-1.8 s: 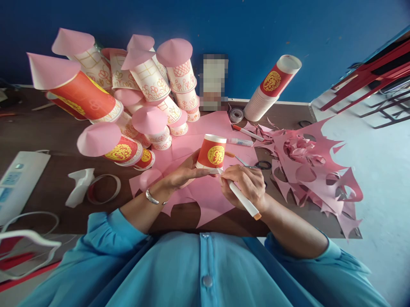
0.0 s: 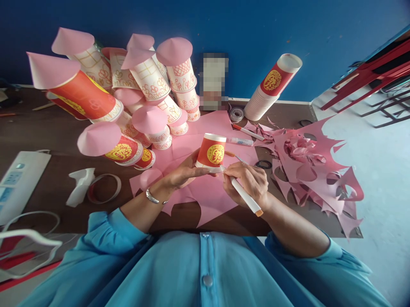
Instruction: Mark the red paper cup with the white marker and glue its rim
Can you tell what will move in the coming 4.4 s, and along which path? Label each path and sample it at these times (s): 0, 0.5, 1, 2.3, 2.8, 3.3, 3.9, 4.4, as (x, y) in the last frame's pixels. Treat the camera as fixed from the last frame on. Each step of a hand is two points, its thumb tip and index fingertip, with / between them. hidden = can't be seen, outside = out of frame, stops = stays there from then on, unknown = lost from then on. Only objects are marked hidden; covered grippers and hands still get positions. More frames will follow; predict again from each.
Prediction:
white marker with orange end: (244, 194) (243, 196) (242, 198) (242, 197) (242, 199) (254, 193) (244, 193) (242, 199)
right hand: (226, 172)/(224, 177) (224, 173)/(222, 180) (223, 174)/(222, 182) (222, 175)/(221, 180) (222, 178)/(221, 185) (228, 172)/(227, 180) (222, 175)/(221, 173) (219, 181)/(218, 178)

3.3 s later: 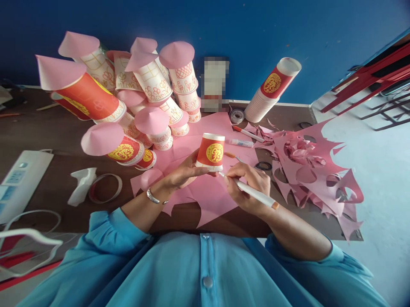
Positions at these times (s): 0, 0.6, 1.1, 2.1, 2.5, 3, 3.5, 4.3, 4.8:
white marker with orange end: (254, 194) (244, 194) (242, 199) (242, 201) stops
right hand: (228, 173)/(228, 181) (223, 176)/(221, 174) (219, 182)/(218, 178) (221, 180)/(219, 182) stops

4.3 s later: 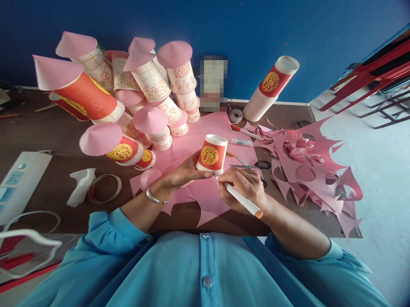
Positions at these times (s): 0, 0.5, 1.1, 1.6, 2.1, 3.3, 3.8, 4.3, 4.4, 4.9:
white marker with orange end: (242, 199) (242, 201) (241, 198) (243, 202) (240, 200) (242, 198) (241, 200) (243, 207) (243, 209) (243, 201)
left hand: (216, 176)/(222, 160) (218, 175)/(225, 154) (217, 175)/(224, 155) (216, 175)/(225, 155) (217, 176)/(225, 156) (217, 175)/(225, 159) (217, 174)/(221, 162) (216, 174)/(223, 155) (214, 173)/(220, 154) (209, 163)/(218, 151)

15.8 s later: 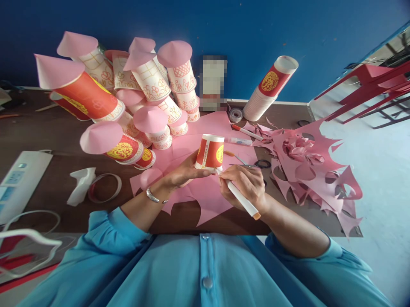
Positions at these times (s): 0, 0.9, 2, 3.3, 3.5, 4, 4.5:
left hand: (215, 172)/(219, 154) (218, 174)/(222, 160) (211, 168)/(217, 146) (214, 173)/(217, 156) (214, 173)/(217, 156) stops

